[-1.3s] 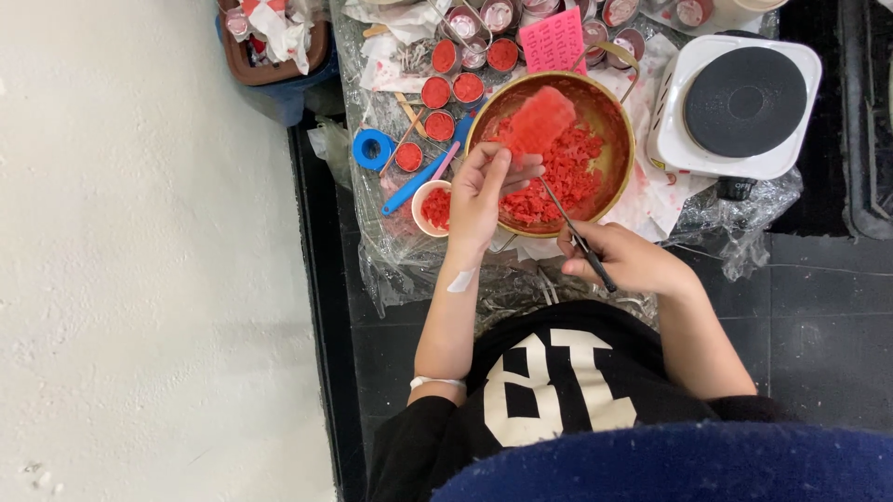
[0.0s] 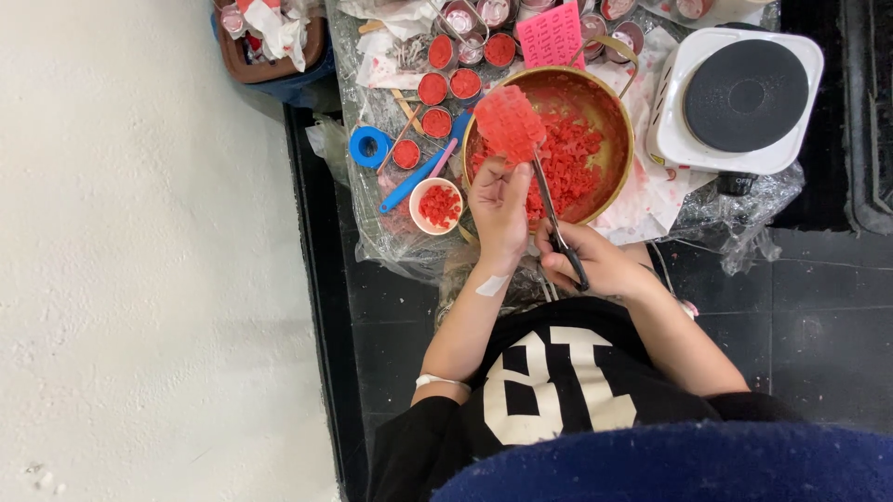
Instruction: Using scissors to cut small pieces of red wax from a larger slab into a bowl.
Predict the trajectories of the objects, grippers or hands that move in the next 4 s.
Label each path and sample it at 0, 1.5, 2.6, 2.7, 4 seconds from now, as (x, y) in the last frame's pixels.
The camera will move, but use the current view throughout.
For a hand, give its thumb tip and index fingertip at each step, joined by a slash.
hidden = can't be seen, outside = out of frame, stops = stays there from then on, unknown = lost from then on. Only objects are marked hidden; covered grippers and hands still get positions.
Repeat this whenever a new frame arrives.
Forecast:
black-handled scissors: (555, 230) (578, 236) (587, 230) (588, 229) (579, 238)
red wax slab: (509, 123) (519, 150) (527, 128) (525, 129) (545, 168)
left hand: (522, 170)/(518, 170) (511, 186)/(508, 187) (513, 166)/(512, 146) (506, 162)/(499, 141) (520, 197)/(508, 178)
right hand: (543, 260)/(551, 258) (560, 269)/(578, 252) (571, 263)/(589, 248) (576, 264)/(594, 250) (567, 274)/(581, 261)

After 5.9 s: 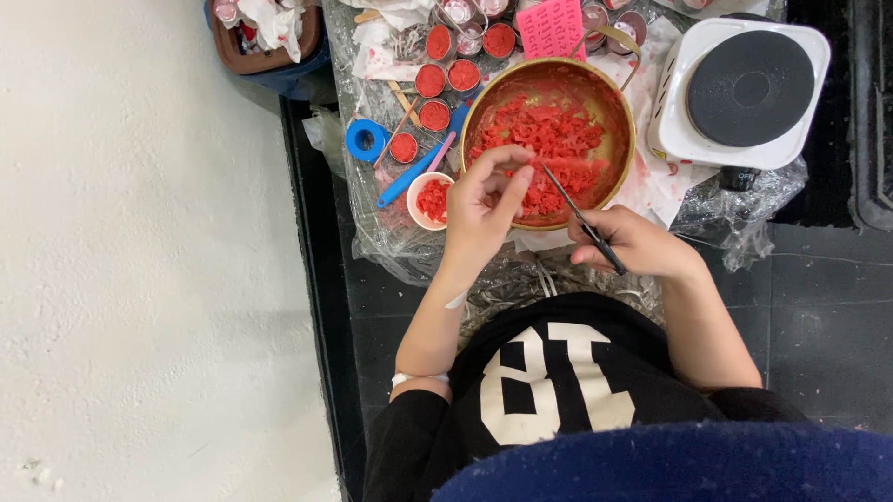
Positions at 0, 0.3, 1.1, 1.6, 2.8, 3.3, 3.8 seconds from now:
black-handled scissors: (585, 226) (584, 228) (593, 200) (563, 230) (560, 222) (541, 218) (469, 257)
red wax slab: (571, 167) (565, 166) (542, 128) stops
small red wax piece: hidden hidden hidden hidden (537, 169) (507, 173) (417, 215)
left hand: (527, 174)/(527, 157) (528, 172)/(537, 156) (525, 171)/(523, 143) (513, 170)/(516, 161) (528, 178)/(534, 167) (502, 182)/(507, 177) (415, 219)/(407, 208)
right hand: (573, 260)/(592, 249) (572, 268)/(589, 253) (592, 227)/(588, 230) (551, 272)/(550, 253) (532, 253)/(553, 223) (521, 253)/(540, 223) (449, 280)/(473, 280)

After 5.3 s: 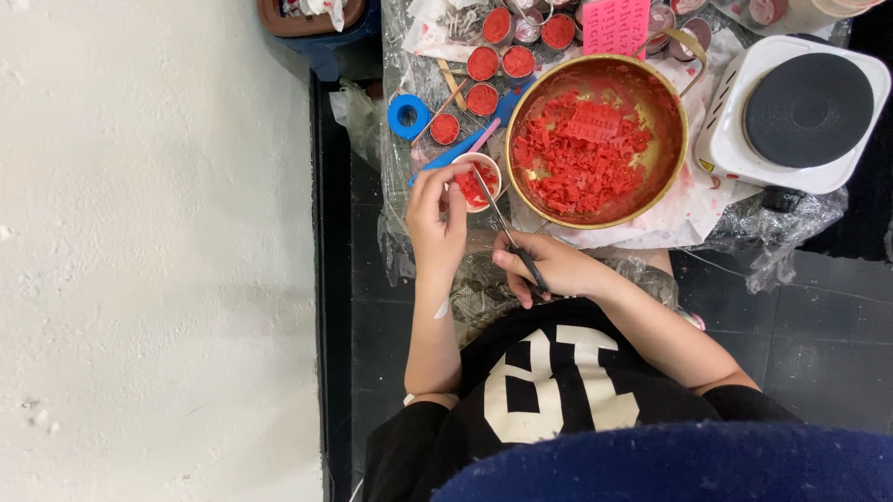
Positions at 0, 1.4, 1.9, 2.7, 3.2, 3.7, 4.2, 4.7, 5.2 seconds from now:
black-handled scissors: (512, 244) (573, 240) (581, 237) (579, 237) (579, 238) (584, 233) (577, 240) stops
small red wax piece: (467, 173) (552, 174) (559, 173) (566, 181) (564, 181) (562, 171) (551, 159) (554, 174) (557, 175)
left hand: (455, 183)/(464, 166) (554, 184)/(548, 166) (552, 186)/(553, 170) (561, 194)/(558, 180) (559, 192)/(558, 180) (555, 182)/(561, 167) (547, 182)/(545, 155) (549, 184)/(549, 170) (551, 186)/(552, 182)
right hand: (495, 254)/(501, 268) (556, 257)/(568, 263) (570, 265)/(570, 262) (570, 267)/(573, 264) (571, 266)/(574, 265) (573, 260)/(574, 258) (566, 270)/(572, 267) stops

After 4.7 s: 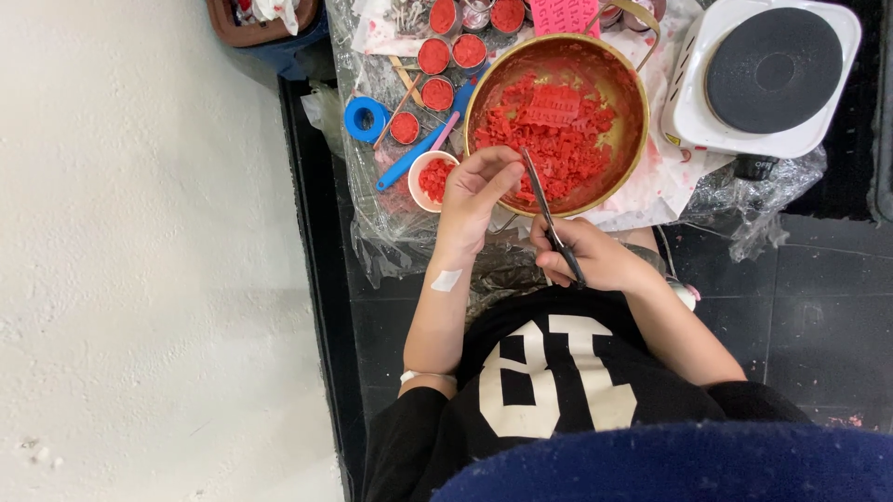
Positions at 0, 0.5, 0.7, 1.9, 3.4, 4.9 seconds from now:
black-handled scissors: (550, 227) (550, 226) (550, 225) (559, 249) (621, 161) (562, 209)
red wax slab: (554, 105) (554, 105) (554, 105) (554, 105) (563, 126) (501, 137)
left hand: (517, 172)/(516, 158) (518, 175)/(519, 170) (519, 172)/(520, 174) (460, 169)/(448, 161) (543, 135)/(536, 119) (511, 143)/(499, 111)
right hand: (535, 259)/(551, 254) (533, 263)/(549, 248) (539, 264)/(547, 251) (528, 268)/(552, 245) (634, 197)/(622, 142) (558, 246)/(537, 200)

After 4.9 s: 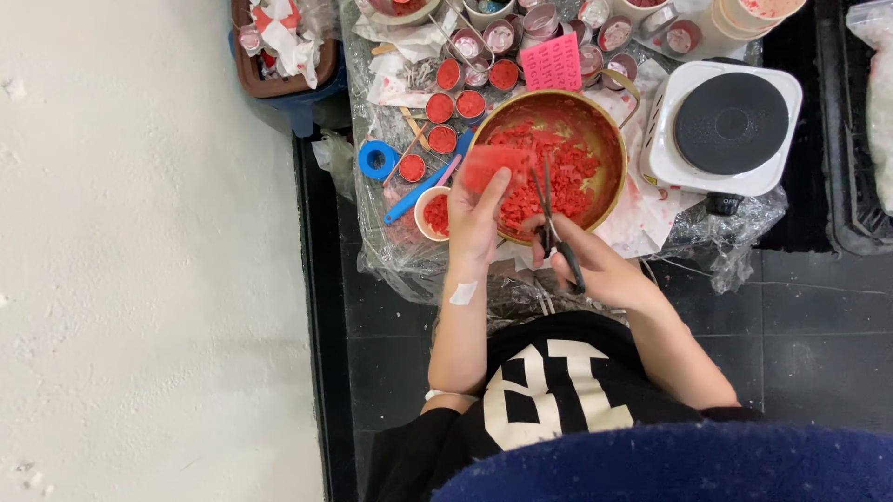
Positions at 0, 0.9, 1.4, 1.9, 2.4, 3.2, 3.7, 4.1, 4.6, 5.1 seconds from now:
black-handled scissors: (550, 230) (551, 221) (549, 222) (551, 220) (555, 222) (563, 228) (560, 238) (556, 244) stops
red wax slab: (494, 169) (527, 175) (521, 177) (519, 178) (516, 180) (505, 184) (491, 168) (487, 170) stops
left hand: (503, 174)/(492, 148) (516, 181)/(512, 168) (519, 182)/(509, 165) (520, 185)/(508, 166) (517, 186)/(507, 165) (505, 185)/(504, 167) (489, 173)/(487, 161) (484, 174)/(475, 159) (494, 180)/(475, 163) (493, 180)/(477, 165)
right hand: (547, 262)/(527, 224) (554, 264)/(523, 223) (553, 261)/(527, 230) (550, 259)/(532, 233) (546, 261)/(540, 234) (567, 267)/(541, 240) (560, 277)/(540, 250) (551, 288)/(540, 255) (547, 288)/(539, 247) (551, 285)/(546, 248)

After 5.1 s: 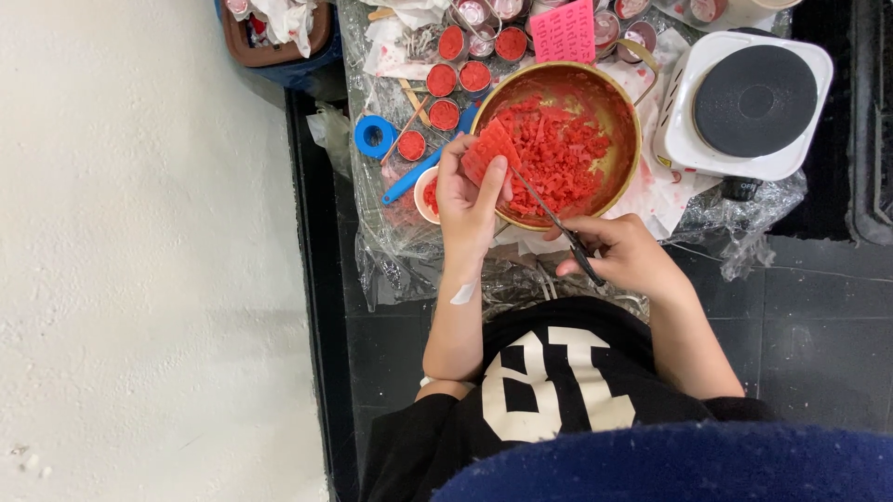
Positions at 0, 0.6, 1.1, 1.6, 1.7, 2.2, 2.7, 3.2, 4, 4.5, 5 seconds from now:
red wax slab: (491, 153) (491, 154) (492, 155) (492, 152) (488, 147) (504, 153) (504, 151) (521, 150) (536, 142) (533, 138) (533, 132)
left hand: (499, 161)/(482, 144) (500, 162)/(482, 142) (503, 162)/(494, 150) (500, 159)/(495, 146) (495, 156)/(488, 137) (508, 161)/(509, 139) (509, 159)/(506, 133) (521, 162)/(525, 152) (520, 181)/(514, 165) (527, 179)/(515, 159) (497, 172)/(501, 157)
right hand: (557, 272)/(552, 233) (552, 273)/(549, 229) (550, 267)/(549, 230) (553, 270)/(550, 231) (563, 282)/(559, 225) (584, 283)/(564, 247) (581, 277)/(565, 246) (570, 279)/(557, 246) (573, 274)/(562, 241) (569, 272)/(562, 239) (565, 255)/(566, 229)

